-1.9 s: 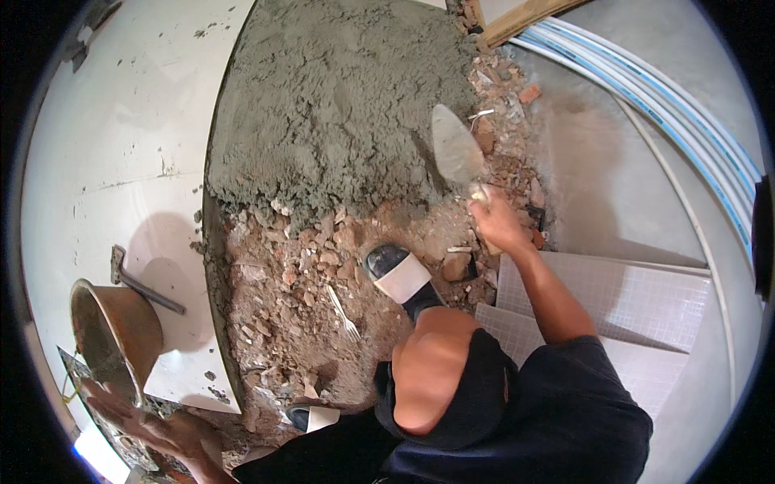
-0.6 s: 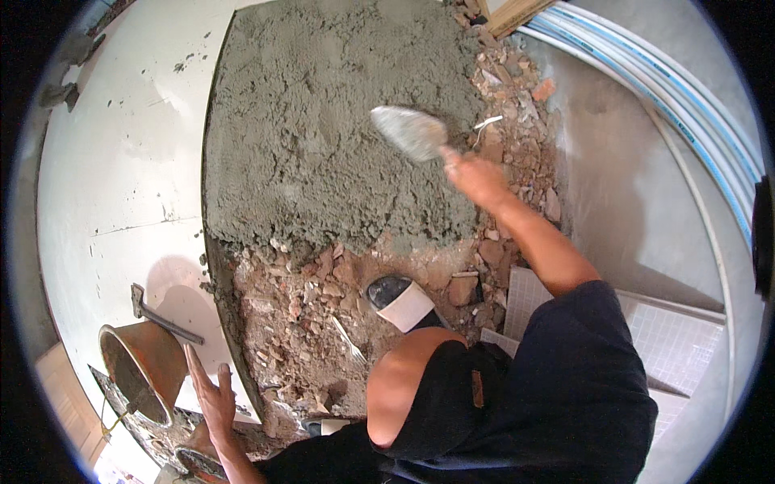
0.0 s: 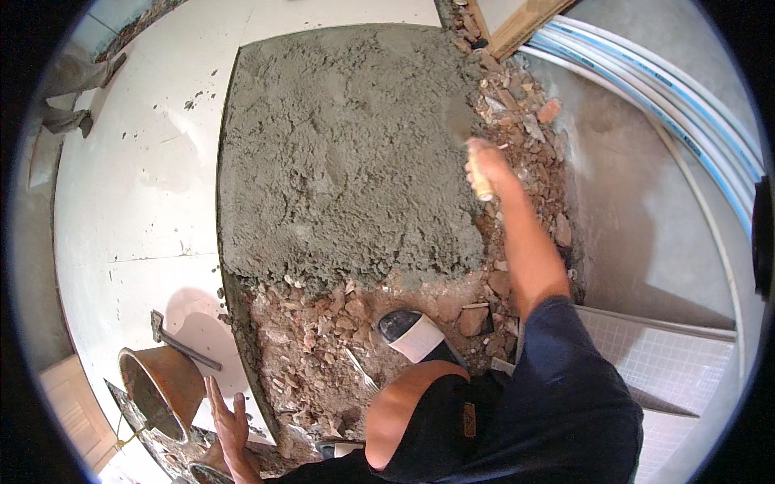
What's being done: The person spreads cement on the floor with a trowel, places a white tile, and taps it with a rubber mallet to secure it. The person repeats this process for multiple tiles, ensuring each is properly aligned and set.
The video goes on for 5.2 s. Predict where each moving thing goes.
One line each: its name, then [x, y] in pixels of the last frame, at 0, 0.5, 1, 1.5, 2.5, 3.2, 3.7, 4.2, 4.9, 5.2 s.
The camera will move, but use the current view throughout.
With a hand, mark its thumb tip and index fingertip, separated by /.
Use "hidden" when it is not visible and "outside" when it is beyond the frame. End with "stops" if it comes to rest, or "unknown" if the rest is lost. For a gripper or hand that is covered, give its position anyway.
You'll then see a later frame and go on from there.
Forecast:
metal trowel with wooden handle: [466, 136] [419, 125] [430, 91] [488, 131] [315, 189] outside outside outside [377, 110] [354, 144]
left hand: [237, 397]/[209, 378] [236, 397]/[211, 379] [234, 394]/[213, 380] [233, 376]/[219, 367] [240, 460]/[218, 449] outside outside outside [216, 336]/[186, 320] [200, 283]/[180, 289]
right hand: [472, 142]/[468, 146] [411, 131]/[409, 134] [439, 113]/[441, 113] [504, 153]/[513, 152] [369, 214]/[370, 187] outside outside outside/[249, 475] [404, 164]/[414, 140] [389, 141]/[400, 127]

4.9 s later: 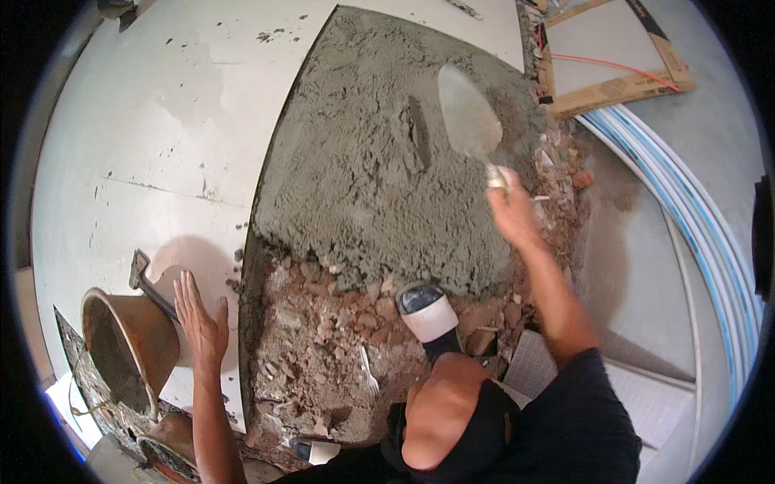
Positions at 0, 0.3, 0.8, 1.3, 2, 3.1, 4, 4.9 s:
metal trowel with wooden handle: [477, 131] [433, 143] [445, 54] [363, 36] [448, 56] [482, 100] [539, 122] [529, 132]
left hand: [217, 303]/[187, 275] [209, 235]/[181, 234] [200, 212]/[174, 215] [217, 165]/[186, 167] stops
right hand: [487, 188]/[497, 170] [470, 161]/[478, 151] [459, 67]/[469, 76] [374, 52]/[378, 63] [464, 81]/[471, 81] [503, 127]/[512, 125] [535, 116]/[531, 129] [529, 132]/[521, 145]

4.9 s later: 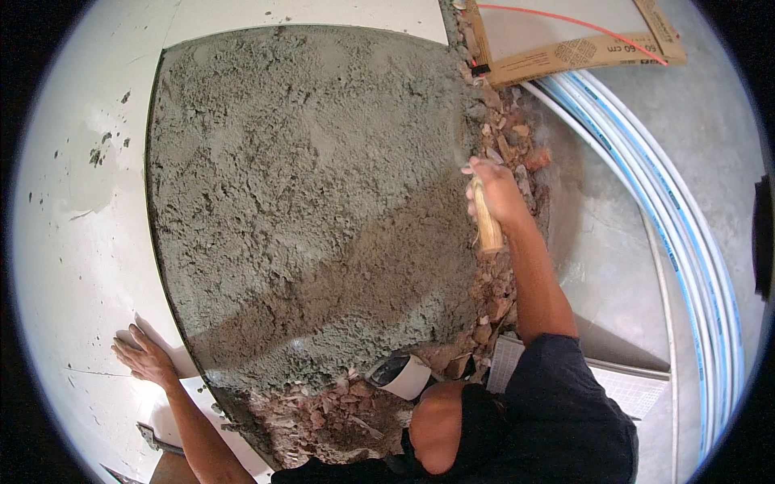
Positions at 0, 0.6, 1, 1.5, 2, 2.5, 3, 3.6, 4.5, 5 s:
metal trowel with wooden handle: [472, 163] [488, 108] [384, 85] [329, 297] [320, 387] outside outside outside hidden hidden
large white square tile: hidden hidden hidden hidden hidden hidden hidden outside outside [620, 464]
right hand: [471, 156]/[462, 169] [481, 107]/[472, 120] [381, 89]/[379, 98] [372, 292]/[379, 281] [357, 374]/[362, 358] outside outside outside [590, 455]/[602, 445] [588, 448]/[603, 439]

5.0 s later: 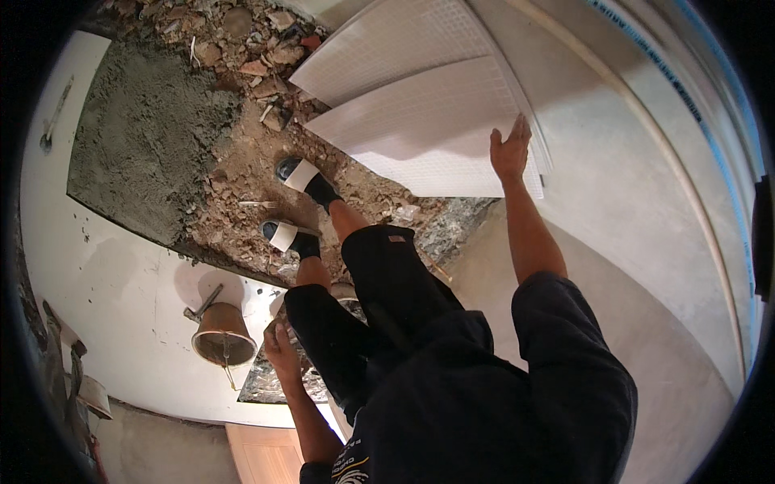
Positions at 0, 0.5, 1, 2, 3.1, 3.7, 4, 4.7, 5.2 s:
large white square tile: [424, 131] [424, 147] [434, 148] [440, 121] [367, 196] [178, 61] [176, 22] [146, 95] [174, 127]
left hand: [277, 326]/[279, 319] [280, 348]/[283, 344] [328, 311]/[324, 312] [336, 263]/[331, 260] [417, 242]/[395, 235] [105, 69]/[118, 80] unknown
right hand: [497, 128]/[522, 112] [508, 132]/[531, 119] [507, 144]/[528, 132] [526, 173]/[544, 169] [476, 285]/[472, 267] [283, 168]/[274, 133] [166, 69]/[171, 49] [158, 141]/[169, 123] [242, 37]/[261, 33]

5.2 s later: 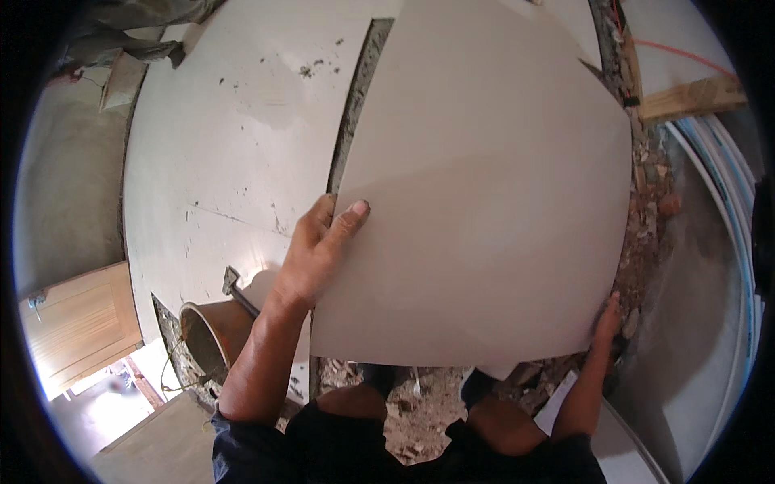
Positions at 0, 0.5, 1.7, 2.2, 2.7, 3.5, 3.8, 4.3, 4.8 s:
large white square tile: [478, 200] [492, 173] [480, 176] [471, 183] [470, 183] [473, 178] stops
rubber mallet with wooden handle: outside outside outside outside outside outside outside outside [542, 134]
left hand: [359, 200]/[361, 217] [326, 170]/[335, 202] [314, 149]/[329, 182] [313, 153]/[320, 171] [330, 160]/[321, 167] [343, 79]/[332, 65] [346, 78]/[339, 63] [348, 78]/[342, 64] [390, 78]/[367, 58]
right hand: [615, 291]/[611, 297] [625, 275]/[615, 281] [621, 244]/[613, 263] [598, 242]/[593, 255] [592, 240]/[589, 252] [510, 100]/[535, 82] [512, 15]/outside [502, 4]/[526, 8] [540, 206]/[534, 221]

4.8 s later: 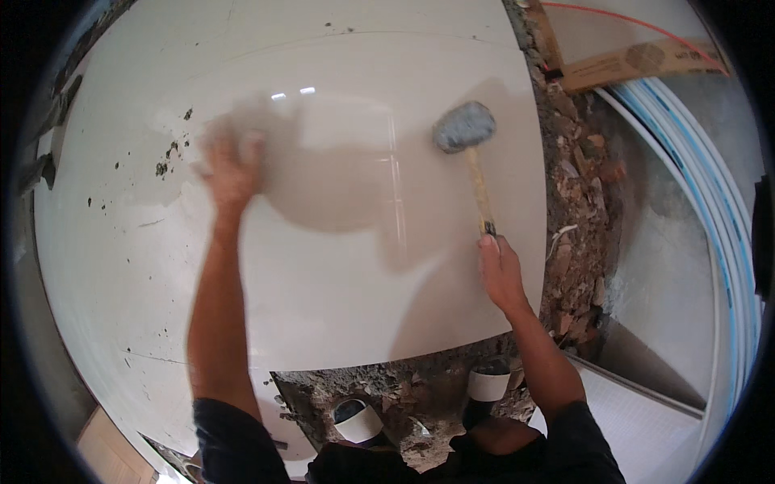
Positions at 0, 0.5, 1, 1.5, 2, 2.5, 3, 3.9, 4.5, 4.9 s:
rubber mallet with wooden handle: [475, 167] [470, 156] [494, 148] [465, 136] [469, 94] [430, 116] [444, 111] [401, 99] [541, 149] [548, 154]
left hand: [261, 141]/[226, 121] [347, 174]/[307, 134] [349, 179]/[309, 136] [295, 170]/[235, 170] [299, 164]/[243, 162] [314, 245]/[256, 240] [310, 239]/[254, 236] [304, 226]/[260, 203] [447, 183]/[426, 140] unknown
right hand: [486, 242]/[481, 254] [482, 234]/[483, 244] [498, 222]/[507, 228] [448, 226]/[458, 227] [413, 223]/[420, 222] [388, 263]/[399, 245] [402, 259]/[411, 253] [358, 205]/[364, 220] [571, 197]/[557, 203] [567, 196]/[555, 201]

